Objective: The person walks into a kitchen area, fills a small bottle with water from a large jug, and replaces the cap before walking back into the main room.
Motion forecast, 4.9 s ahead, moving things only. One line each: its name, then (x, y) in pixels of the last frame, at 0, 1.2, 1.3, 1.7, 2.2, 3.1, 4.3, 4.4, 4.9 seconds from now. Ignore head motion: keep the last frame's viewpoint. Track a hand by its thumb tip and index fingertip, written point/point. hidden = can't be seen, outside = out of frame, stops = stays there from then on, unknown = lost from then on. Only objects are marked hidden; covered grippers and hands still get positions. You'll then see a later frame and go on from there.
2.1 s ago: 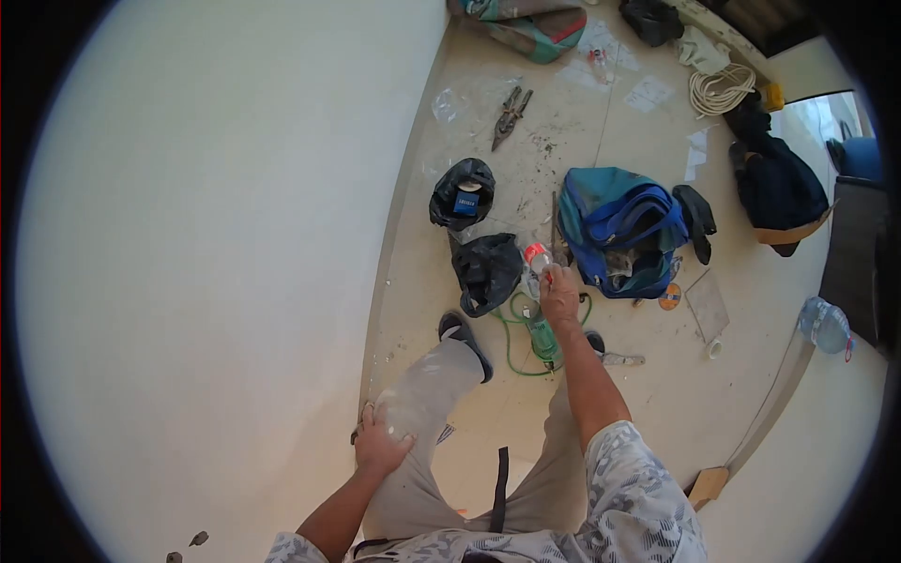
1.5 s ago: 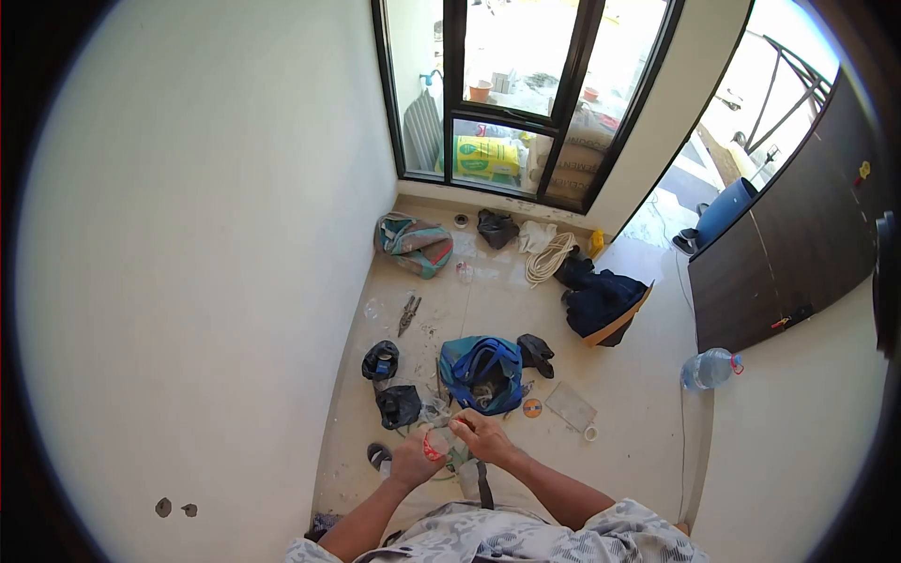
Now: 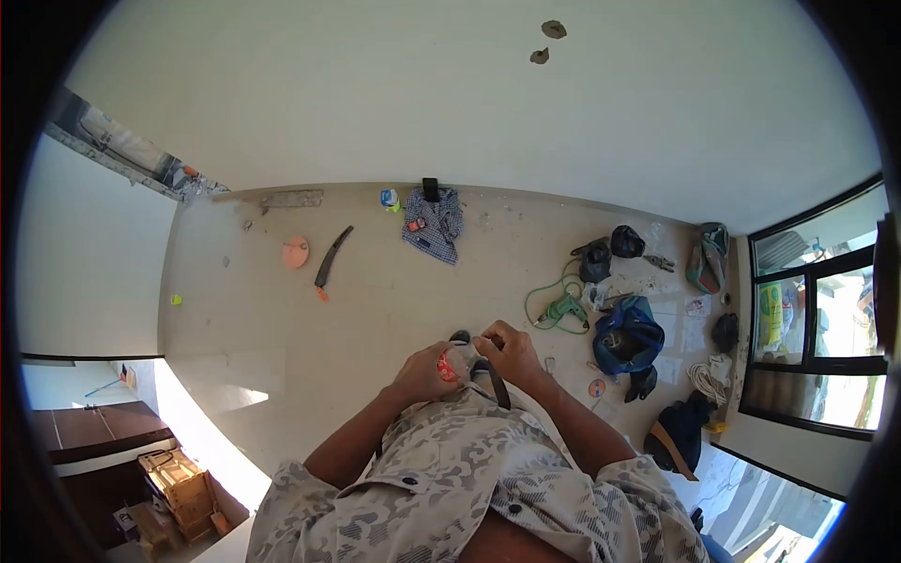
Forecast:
small clear bottle with red label: (453, 363) (247, 439) (236, 438) (190, 425) (159, 438) (122, 431) (91, 388) (89, 382) (80, 348)
small red bottle cap: hidden hidden hidden hidden (138, 432) (109, 425) (84, 379) (84, 373) (81, 331)
left hand: (458, 384)/(451, 349) (261, 454)/(256, 431) (247, 452)/(243, 431) (196, 435)/(200, 422) (166, 437)/(169, 434) (125, 430)/(129, 429) (90, 388)/(91, 384) (89, 382)/(90, 378) (76, 348)/(80, 343)
right hand: (475, 340)/(487, 340) (236, 418)/(243, 411) (224, 416)/(231, 413) (181, 412)/(179, 407) (143, 430)/(147, 429) (112, 424)/(115, 424) (87, 381)/(87, 378) (88, 375)/(88, 372) (83, 347)/(81, 343)

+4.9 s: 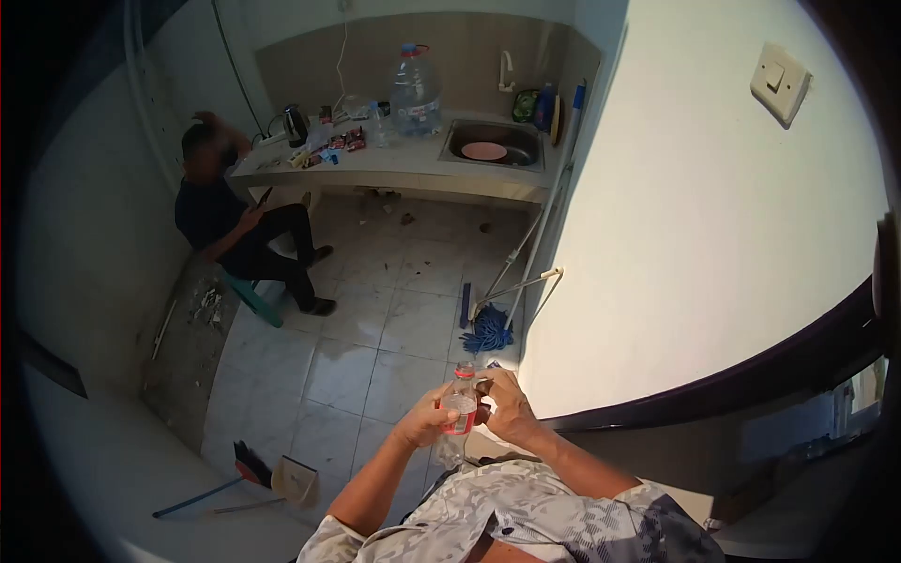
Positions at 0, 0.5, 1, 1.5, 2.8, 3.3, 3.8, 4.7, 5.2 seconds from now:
small clear bottle with red label: (458, 417) (414, 249) (419, 156) (426, 128) (424, 118) (428, 130) (428, 121) (428, 127) (415, 89)
small red bottle cap: (481, 340) (418, 226) (384, 164) (365, 152) stops
blue jug cap: (410, 49) (410, 49) (410, 49) (410, 49) (408, 37) (353, 156) stops
left hand: (458, 415)/(479, 389) (421, 247)/(429, 239) (389, 164)/(390, 161) (364, 152)/(364, 145) (408, 43)/(410, 37) (355, 157)/(357, 148) (403, 61)/(403, 48) (409, 63)/(427, 54) (416, 76)/(431, 66)
right hand: (479, 408)/(478, 388) (413, 240)/(420, 242) (431, 146)/(434, 149) (431, 121)/(436, 125) (432, 111)/(438, 113) (436, 121)/(443, 126) (441, 111)/(441, 117) (429, 121)/(444, 125) (414, 82)/(430, 87)

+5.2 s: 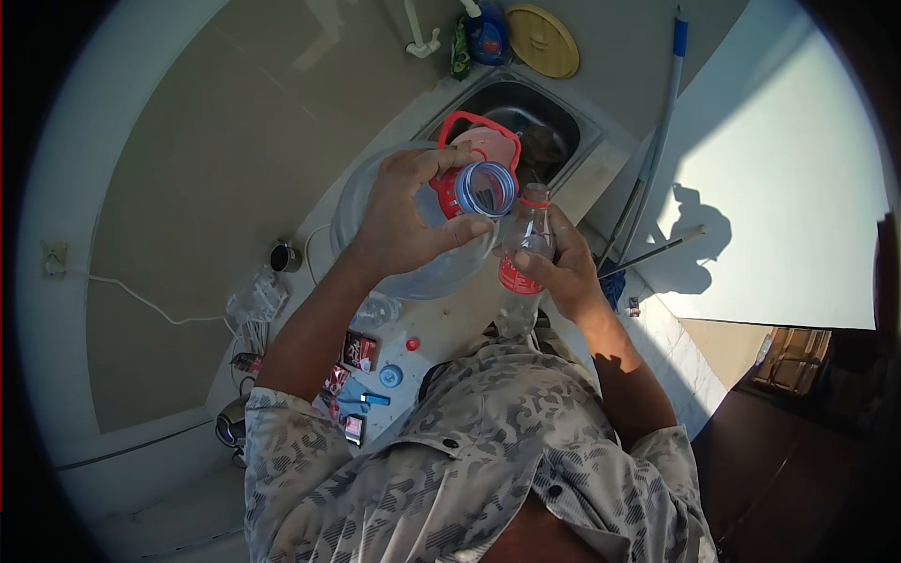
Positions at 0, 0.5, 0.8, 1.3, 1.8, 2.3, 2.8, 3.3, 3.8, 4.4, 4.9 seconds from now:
small clear bottle with red label: (524, 263) (558, 256) (584, 264) (617, 273) (627, 270) (633, 274) (636, 276) stops
large water jug with red handle: (418, 221) (438, 223) (458, 224) (482, 227) (488, 229) (491, 230) stops
left hand: (485, 232)/(463, 156) (511, 163)/(529, 115) (559, 251)/(593, 196) (597, 266)/(606, 224) (608, 271)/(617, 231) (611, 274)/(614, 236) (614, 279)/(618, 246) (611, 279)/(614, 258) stops
right hand: (517, 255)/(515, 210) (550, 246)/(557, 197) (575, 250)/(581, 213) (613, 276)/(616, 254) (621, 281)/(624, 254) (618, 280)/(622, 256) (620, 281)/(623, 257) (618, 286)/(621, 263) stops

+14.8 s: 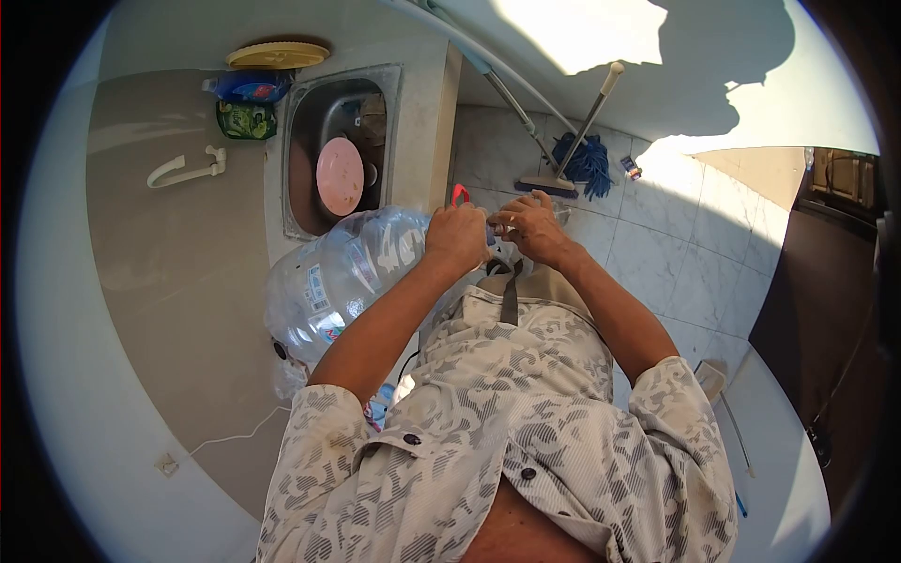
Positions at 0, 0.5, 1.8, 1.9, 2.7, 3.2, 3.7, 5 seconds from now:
small clear bottle with red label: (538, 220) (537, 220) (504, 234) (495, 234) (398, 282) (357, 342) (304, 429) hidden
large water jug with red handle: (352, 273) (353, 273) (346, 281) (337, 286) (250, 356) (243, 366) (229, 410) (229, 410)
left hand: (482, 249)/(475, 228) (483, 250)/(476, 226) (451, 258)/(442, 217) (424, 258)/(408, 211) (197, 370)/(182, 355) (203, 376)/(186, 360) (353, 414)/(287, 365) unknown
right hand: (510, 237)/(491, 223) (509, 236)/(490, 222) (493, 246)/(478, 226) (487, 248)/(472, 225) (397, 277)/(382, 243) (347, 336)/(322, 283) (299, 432)/(254, 384) (554, 183)/(574, 148)

